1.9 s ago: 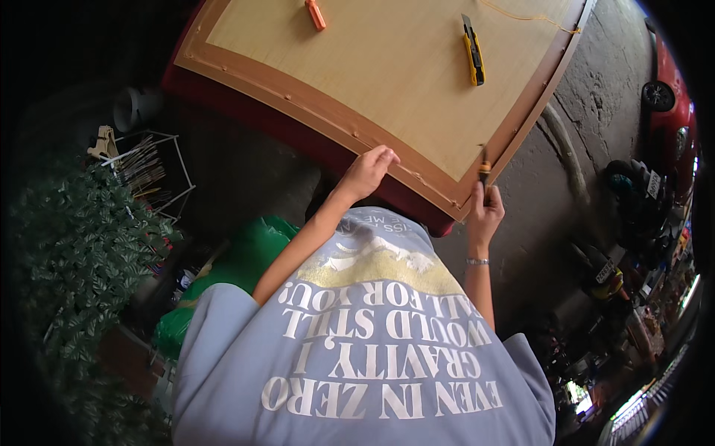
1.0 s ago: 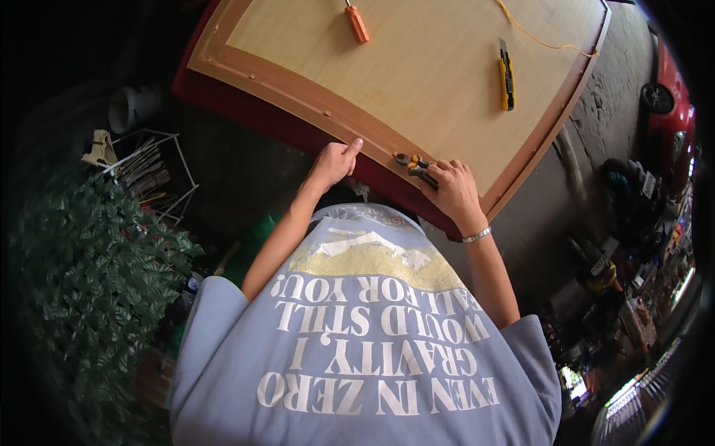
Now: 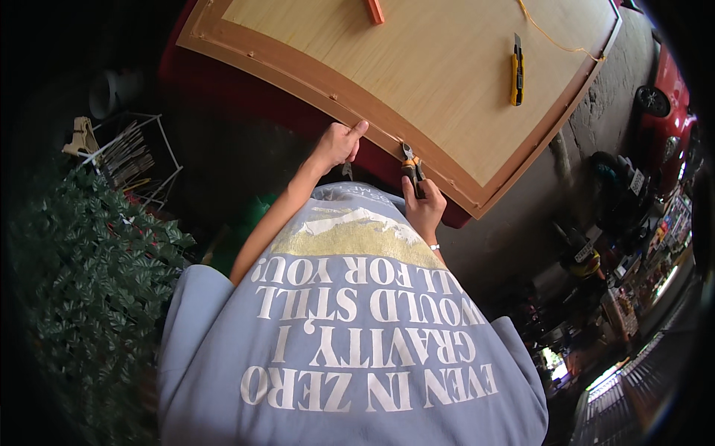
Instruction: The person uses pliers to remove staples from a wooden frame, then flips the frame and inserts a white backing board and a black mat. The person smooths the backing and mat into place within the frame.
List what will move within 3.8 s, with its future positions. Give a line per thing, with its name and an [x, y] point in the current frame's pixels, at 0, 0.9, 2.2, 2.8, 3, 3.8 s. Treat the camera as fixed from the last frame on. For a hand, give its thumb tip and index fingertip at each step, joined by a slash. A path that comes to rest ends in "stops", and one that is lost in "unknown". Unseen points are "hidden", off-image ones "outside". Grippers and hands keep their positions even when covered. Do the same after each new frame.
black and orange pliers: [411, 166] [399, 175] [356, 128] [350, 133] [352, 133] [310, 140]
left hand: [368, 121]/[351, 154] [393, 144]/[389, 164] [318, 55]/[297, 79] [312, 65]/[291, 88] [314, 64]/[292, 87] [305, 114]/[295, 136]
right hand: [406, 179]/[418, 190] [405, 192]/[419, 185] [351, 143]/[365, 145] [343, 146]/[359, 159] [344, 144]/[357, 158] [315, 158]/[330, 146]

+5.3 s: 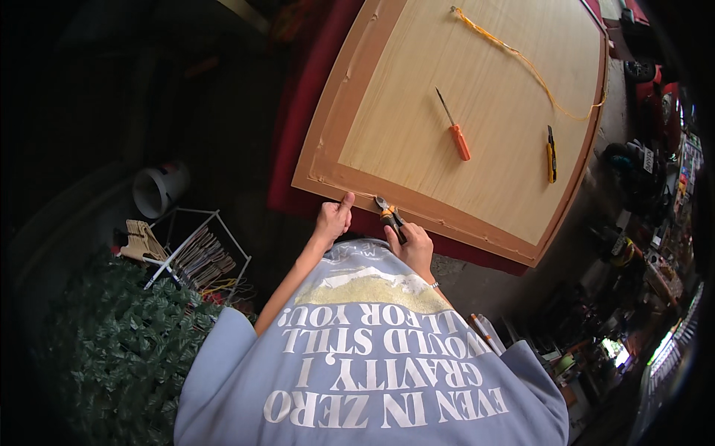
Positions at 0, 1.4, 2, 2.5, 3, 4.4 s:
black and orange pliers: [390, 215] [345, 185] [344, 188] [347, 185] [359, 177] [344, 187]
left hand: [351, 192]/[344, 224] [309, 179]/[306, 210] [309, 180]/[303, 209] [312, 180]/[306, 209] [313, 180]/[306, 209] [305, 177]/[300, 209]
right hand: [389, 226]/[401, 234] [351, 201]/[361, 193] [351, 205]/[362, 197] [355, 201]/[365, 193] [359, 187]/[371, 201] [352, 200]/[364, 197]

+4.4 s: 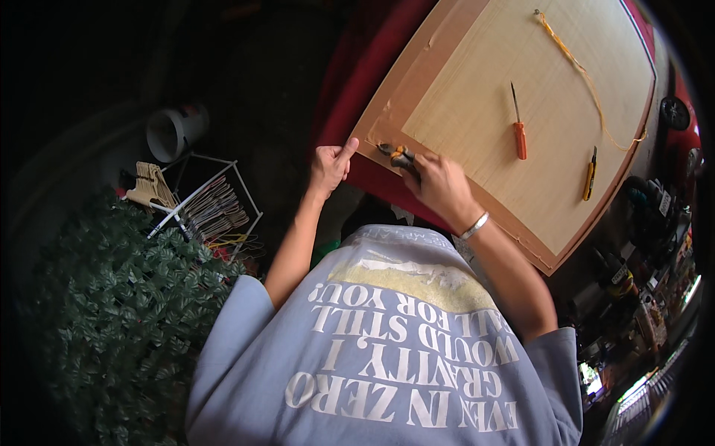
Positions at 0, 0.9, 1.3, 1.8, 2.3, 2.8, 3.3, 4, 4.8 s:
black and orange pliers: [399, 157] [397, 163] [396, 163] [395, 162] [391, 159] [447, 146] [483, 220] [506, 295] [559, 301]
left hand: [357, 139]/[343, 172] [356, 138]/[344, 171] [355, 137]/[343, 171] [364, 135]/[340, 163] [371, 131]/[336, 146] [355, 122]/[327, 148] [494, 192]/[476, 204] [519, 286]/[506, 276] [586, 269]/[573, 267]
right hand: [405, 173]/[418, 172] [394, 177]/[409, 183] [394, 177]/[407, 184] [393, 176]/[408, 182] [400, 181]/[412, 170] [434, 169]/[438, 164] [489, 240]/[500, 224] [502, 304]/[516, 298] [554, 304]/[553, 300]

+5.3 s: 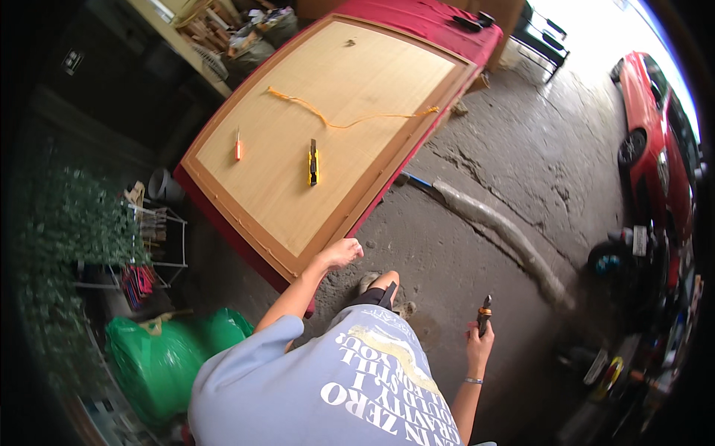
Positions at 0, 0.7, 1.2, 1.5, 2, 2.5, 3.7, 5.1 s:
black and orange pliers: [484, 313] [490, 165] [466, 87] [470, 68] [468, 65] [472, 68] [472, 69] [459, 82]
left hand: [361, 245]/[359, 257] [389, 94]/[394, 95] [368, 86]/[371, 89] [354, 53]/[352, 52] [429, 78]/[423, 77] [463, 98]/[439, 88] [462, 98]/[438, 88] [436, 89]/[442, 99]
right hand: [475, 324]/[473, 325] [487, 173]/[485, 174] [470, 93]/[469, 97] [473, 70]/[474, 69] [475, 64]/[474, 58] [478, 65]/[475, 60] [480, 65]/[476, 61] [466, 78]/[464, 74]

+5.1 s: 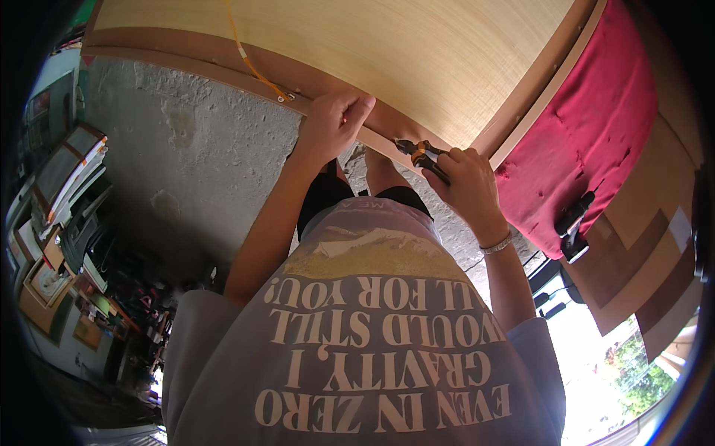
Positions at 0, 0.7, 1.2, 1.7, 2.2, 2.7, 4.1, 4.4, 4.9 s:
black and orange pliers: [421, 154] [417, 163] [412, 164] [335, 102] [346, 111] [319, 106] [253, 64] [250, 63] [306, 48]
left hand: [370, 97]/[356, 109] [368, 92]/[348, 110] [354, 121]/[365, 148] [269, 120]/[271, 143] [237, 96]/[236, 121] [248, 91]/[263, 132] [188, 90]/[201, 91] [197, 109]/[203, 111] [221, 137]/[227, 139]
right hand: [428, 173]/[441, 171] [417, 176]/[435, 184] [417, 191]/[440, 198] [347, 122]/[361, 115] [349, 129]/[366, 128] [320, 129]/[338, 132] [255, 77]/[273, 69] [250, 74]/[273, 66] [302, 63]/[312, 69]

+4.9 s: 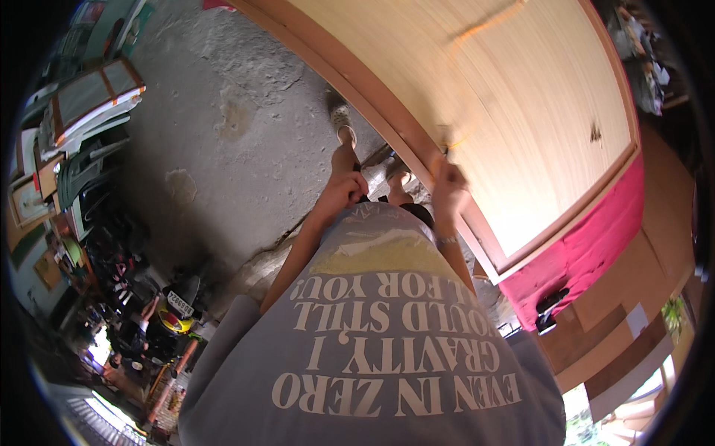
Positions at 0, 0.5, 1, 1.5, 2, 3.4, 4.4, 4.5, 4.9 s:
black and orange pliers: [447, 151] [386, 158] [380, 101] [368, 96] [367, 103] [307, 42] [302, 54] [305, 57] [273, 41]
left hand: [359, 187]/[365, 192] [368, 123]/[363, 158] [314, 99]/[318, 117] [311, 92]/[306, 114] [317, 73]/[298, 97] [257, 42]/[242, 65] [248, 33]/[236, 60] [241, 39]/[230, 64] [242, 26]/[234, 53]
right hand: [443, 163]/[442, 167] [391, 182]/[407, 186] [377, 115]/[393, 119] [368, 109]/[379, 111] [369, 115]/[382, 118] [304, 53]/[317, 54] [293, 61]/[306, 75] [295, 62]/[308, 81] [264, 52]/[275, 55]

